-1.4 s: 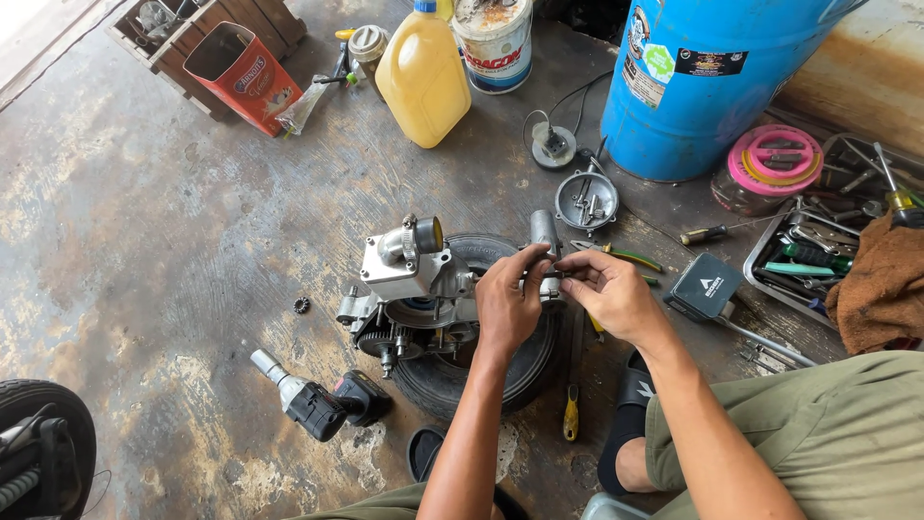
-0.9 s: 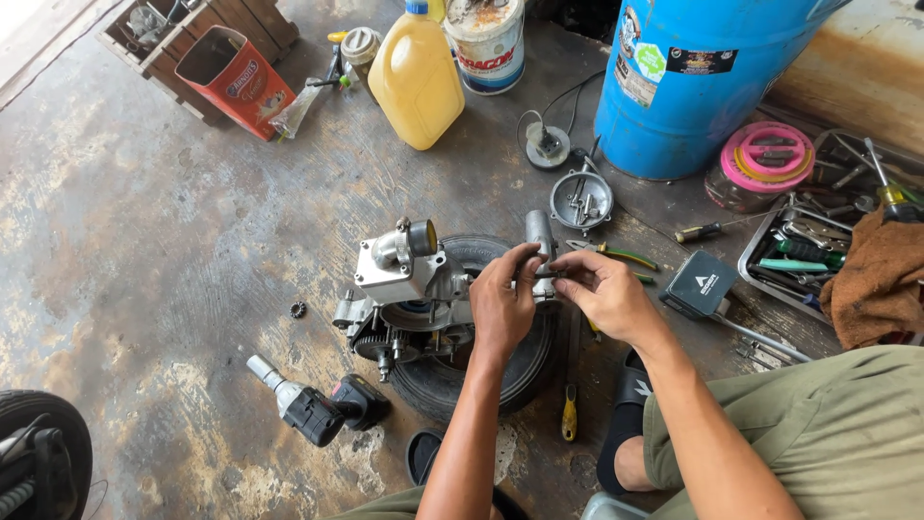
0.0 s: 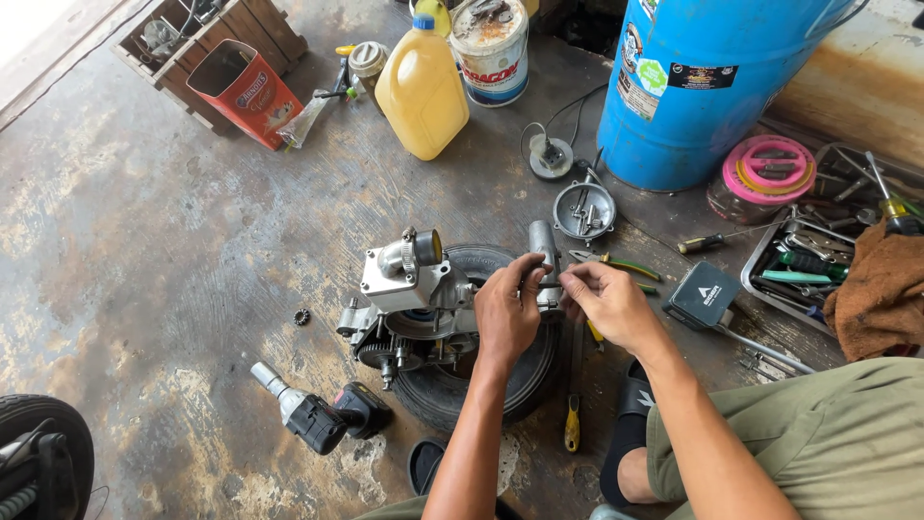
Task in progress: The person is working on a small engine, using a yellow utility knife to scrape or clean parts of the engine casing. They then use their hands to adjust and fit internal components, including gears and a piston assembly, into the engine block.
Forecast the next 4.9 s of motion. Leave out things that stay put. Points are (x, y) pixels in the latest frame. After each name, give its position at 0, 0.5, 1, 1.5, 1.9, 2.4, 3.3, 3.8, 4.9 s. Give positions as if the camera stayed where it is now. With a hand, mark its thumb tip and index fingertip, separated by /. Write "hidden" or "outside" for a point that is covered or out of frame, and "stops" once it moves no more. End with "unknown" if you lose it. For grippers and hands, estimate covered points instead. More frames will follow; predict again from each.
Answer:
left hand: (541, 270)/(543, 260) (550, 274)/(547, 264) (570, 287)/(559, 275) (565, 287)/(555, 278) (561, 289)/(554, 280) (550, 290)/(543, 278) stops
right hand: (568, 278)/(561, 281) (574, 276)/(575, 264) (587, 265)/(586, 252) (576, 271)/(569, 259) (574, 276)/(568, 263) (560, 295)/(555, 273) (565, 282)/(563, 275) (569, 283)/(563, 278) (573, 265)/(559, 282)

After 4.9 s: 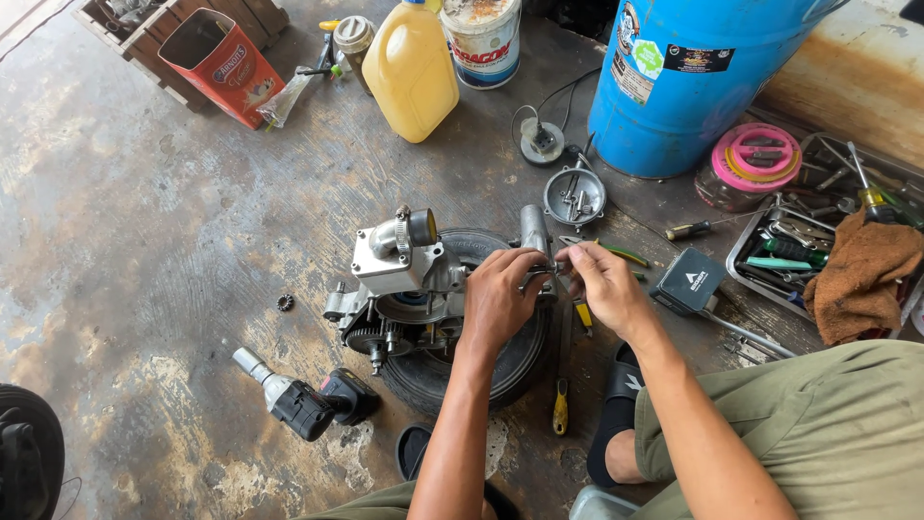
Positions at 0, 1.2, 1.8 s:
right hand: (572, 249)/(556, 266) (594, 240)/(569, 235) (594, 240)/(571, 235)

